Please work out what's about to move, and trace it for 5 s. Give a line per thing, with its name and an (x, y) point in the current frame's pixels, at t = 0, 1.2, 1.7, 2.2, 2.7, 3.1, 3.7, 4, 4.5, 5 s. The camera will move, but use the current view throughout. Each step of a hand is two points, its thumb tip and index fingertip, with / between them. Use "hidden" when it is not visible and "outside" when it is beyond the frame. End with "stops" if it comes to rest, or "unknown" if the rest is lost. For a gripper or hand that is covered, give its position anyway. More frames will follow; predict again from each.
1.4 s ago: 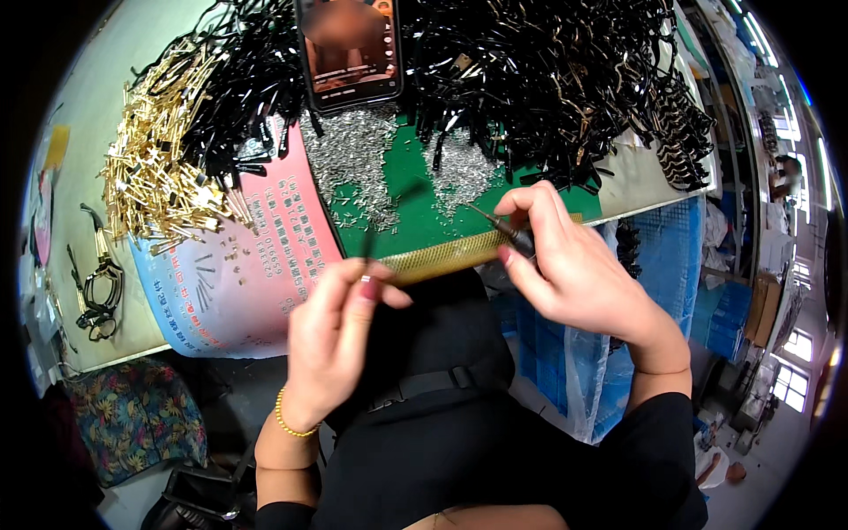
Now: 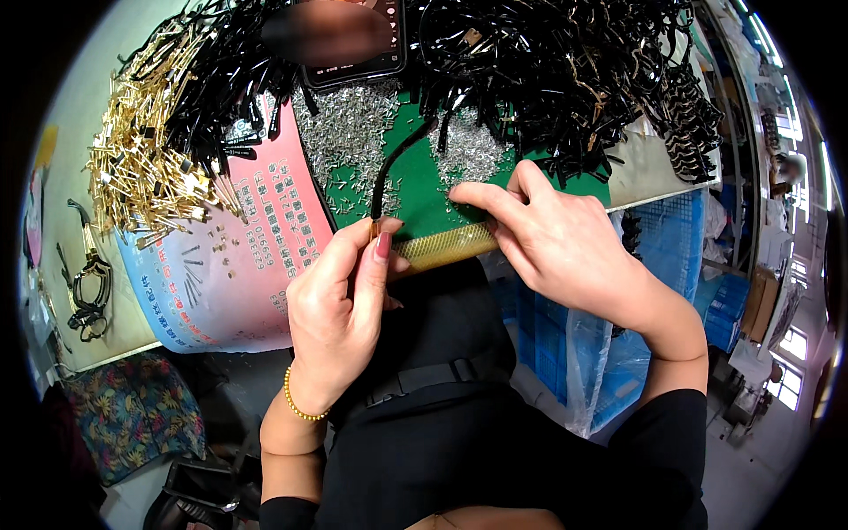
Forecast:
black electric screwdriver: hidden (493, 255) (476, 277) (428, 251) (357, 214) (584, 207) (537, 259) (522, 265) hidden hidden
black glasses temple arm: (390, 160) (392, 158) (436, 189) (172, 352) (148, 242) (151, 264) (437, 367) (446, 350) (375, 295) (413, 292)
black glasses temple arm: hidden hidden hidden hidden hidden (565, 170) (524, 240) (499, 243) (352, 199) (386, 189)
gold metal hinge piece: hidden hidden hidden hidden hidden hidden (450, 290) (454, 277) (360, 249) (387, 246)
left hand: (380, 241)/(390, 221) (381, 239)/(389, 217) (363, 254)/(353, 218) (143, 292)/(146, 266) (156, 243)/(143, 233) (152, 291)/(143, 260) (443, 302)/(442, 291) (430, 303)/(433, 286) (366, 257)/(374, 223) (396, 260)/(402, 233)
right hand: (506, 228)/(466, 192) (449, 256)/(414, 216) (447, 288)/(429, 217) (259, 158)/(247, 138) (250, 228)/(246, 198) (551, 203)/(551, 189) (476, 268)/(488, 257) (470, 278)/(478, 244) (509, 228)/(473, 193) (501, 223)/(462, 188)

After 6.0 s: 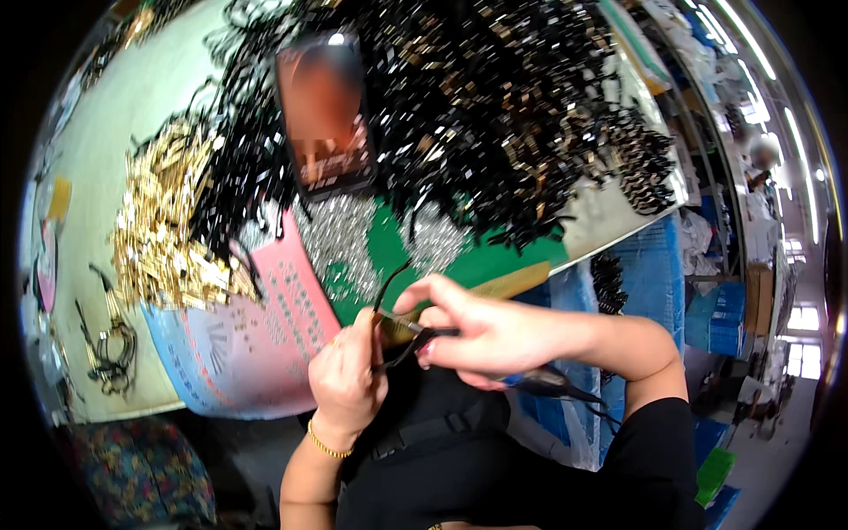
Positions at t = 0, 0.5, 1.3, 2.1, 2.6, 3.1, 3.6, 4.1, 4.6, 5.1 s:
black electric screwdriver: (510, 371) (546, 86) (418, 332) (416, 320) (415, 313) (392, 315) hidden hidden hidden (380, 305)
black glasses temple arm: (401, 355) (250, 319) (290, 335) (213, 295) (285, 295) (295, 291) (281, 284) (308, 306) (304, 294) (300, 283)
black glasses temple arm: (388, 281) (216, 287) (252, 298) (171, 298) (248, 286) (254, 280) (239, 284) (282, 283) (329, 282) (266, 266)
black eyeglass front frame: hidden hidden (314, 345) (316, 339) (338, 385) (339, 386) (342, 381) stops
gold metal hinge piece: hidden hidden hidden (230, 293) (265, 296) (298, 298) (290, 300) (294, 298) (298, 296) (302, 294)
left hand: (370, 330)/(368, 303) (252, 318)/(251, 289) (282, 334)/(280, 303) (240, 296)/(234, 269) (289, 314)/(296, 293) (295, 312)/(300, 295) (293, 309)/(297, 304) (298, 313)/(300, 305) (308, 317)/(304, 304) (305, 308)/(305, 301)
right hand: (428, 348)/(404, 304) (522, 73)/(543, 82) (416, 343)/(402, 318) (425, 315)/(384, 290) (416, 339)/(349, 313) (405, 335)/(344, 320) (404, 334)/(343, 317) (400, 334)/(340, 314) unknown

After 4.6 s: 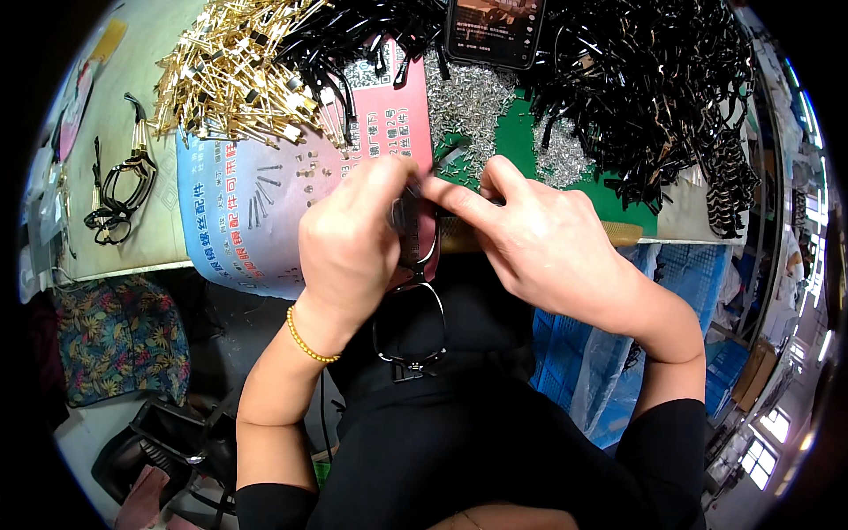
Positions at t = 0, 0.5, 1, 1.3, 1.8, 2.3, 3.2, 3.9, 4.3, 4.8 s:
black electric screwdriver: hidden (491, 200) (468, 195) hidden hidden hidden (611, 243) (608, 242) (604, 227) (541, 235)
black glasses temple arm: (402, 159) (403, 144) (409, 128) (323, 160) (206, 226) (350, 388) (317, 294) (328, 328) (325, 312) hidden
black glasses temple arm: (444, 152) (370, 111) (361, 94) (340, 23) (340, 23) (350, 30) (322, 13) (335, 12) hidden hidden
black eyeglass front frame: (417, 276) (416, 275) (413, 272) (389, 184) (389, 184) (387, 186) (396, 135) (399, 135) (400, 136) (105, 191)
gold metal hinge piece: (399, 156) (405, 156) (402, 146) (383, 71) (383, 71) (381, 70) (383, 37) (390, 35) hidden hidden
left hand: (394, 188)/(402, 169) (397, 175)/(402, 167) (387, 154)/(396, 141) (260, 85)/(275, 42) (275, 216)/(273, 198) (390, 303)/(370, 307) (383, 244)/(373, 242) (379, 253)/(382, 241) (389, 237)/(388, 228) (171, 170)/(149, 170)

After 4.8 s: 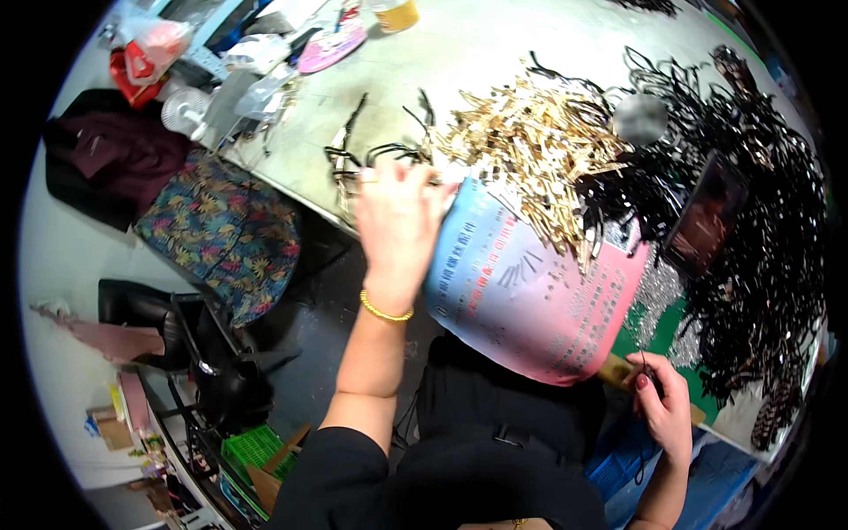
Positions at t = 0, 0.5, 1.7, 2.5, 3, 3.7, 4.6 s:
black electric screwdriver: (649, 387) (647, 388) (675, 407) (710, 420) (666, 425) (664, 432) hidden
black eyeglass front frame: (378, 155) (384, 180) hidden (390, 169) stops
black glasses temple arm: hidden hidden hidden hidden (634, 392) (640, 413) (667, 326)
gold metal hinge piece: hidden hidden hidden (600, 344) (611, 382) (616, 406) (637, 357)
left hand: (441, 191)/(420, 174) (375, 197)/(358, 172) (455, 198)/(457, 192) (593, 345)/(607, 334) (611, 391)/(621, 386) (604, 406)/(612, 405) (633, 368)/(639, 358)
right hand: (635, 378)/(629, 359) (628, 379)/(623, 361) (667, 401)/(671, 393) (696, 405)/(704, 391) (639, 418)/(639, 398) (644, 424)/(645, 407) (665, 399)/(665, 367)

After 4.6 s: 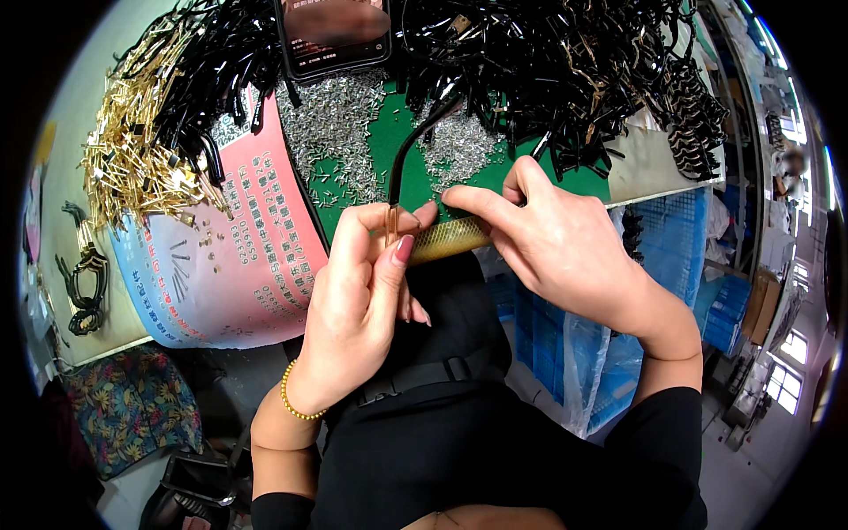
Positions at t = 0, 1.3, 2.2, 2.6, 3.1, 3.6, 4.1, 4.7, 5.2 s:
black electric screwdriver: hidden (444, 276) (389, 157) (518, 230) (520, 242) (518, 229) (513, 229) (517, 236) (505, 240)
black glasses temple arm: (404, 150) (402, 179) (226, 229) (153, 231) (88, 236) (169, 203) (90, 240) (190, 261) (163, 273)
black glasses temple arm: hidden hidden (271, 129) (461, 188) (494, 216) (494, 205) (495, 207) (499, 209) (482, 217)
gold metal hinge piece: (392, 223) (360, 237) hidden hidden hidden hidden hidden hidden hidden
left hand: (396, 243)/(398, 220) (342, 259)/(334, 213) (161, 197)/(163, 159) (203, 105)/(250, 32) (88, 227)/(88, 198) (166, 222)/(151, 209) (123, 220)/(129, 194) (167, 273)/(152, 227) (179, 259)/(177, 227)
right hand: (502, 228)/(458, 196) (416, 280)/(391, 201) (313, 199)/(307, 149) (465, 232)/(452, 196) (470, 235)/(474, 221) (474, 227)/(479, 212) (473, 233)/(477, 216) (474, 235)/(480, 219) (452, 247)/(472, 232)

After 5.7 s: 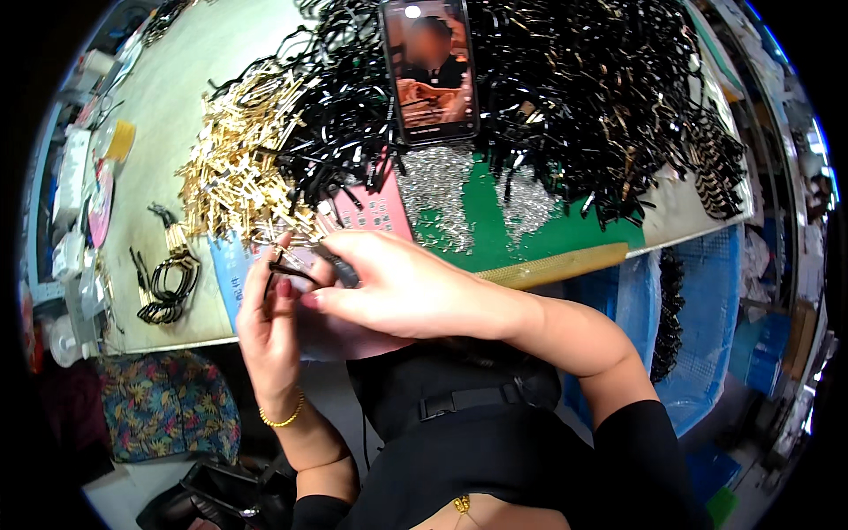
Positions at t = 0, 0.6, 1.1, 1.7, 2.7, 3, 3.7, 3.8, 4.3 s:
black electric screwdriver: (344, 273) (429, 275) (578, 279) (568, 286) hidden hidden (566, 330) (570, 328) (715, 173)
black glasses temple arm: (272, 281) (257, 302) (490, 345) (499, 353) (469, 301) (472, 304) (486, 320) (481, 317) (297, 265)
black glasses temple arm: (294, 272) (372, 275) (568, 263) (555, 276) (462, 235) (474, 220) (487, 232) (486, 231) (255, 210)
gold metal hinge piece: (282, 252) (276, 276) (500, 302) (495, 309) (465, 279) (457, 262) (464, 269) hidden hidden
left hand: (287, 284)/(275, 243) (264, 294)/(258, 281) (486, 314)/(491, 303) (485, 318)/(491, 303) (464, 293)/(476, 277) (459, 275)/(462, 254) (448, 285)/(458, 252) (446, 283)/(458, 252) (301, 248)/(310, 227)
right hand: (311, 296)/(326, 280) (392, 297)/(401, 277) (530, 277)/(542, 269) (518, 292)/(525, 280) (561, 272)/(528, 244) (545, 278)/(512, 244) (522, 296)/(495, 264) (515, 305)/(496, 262) (707, 109)/(707, 112)

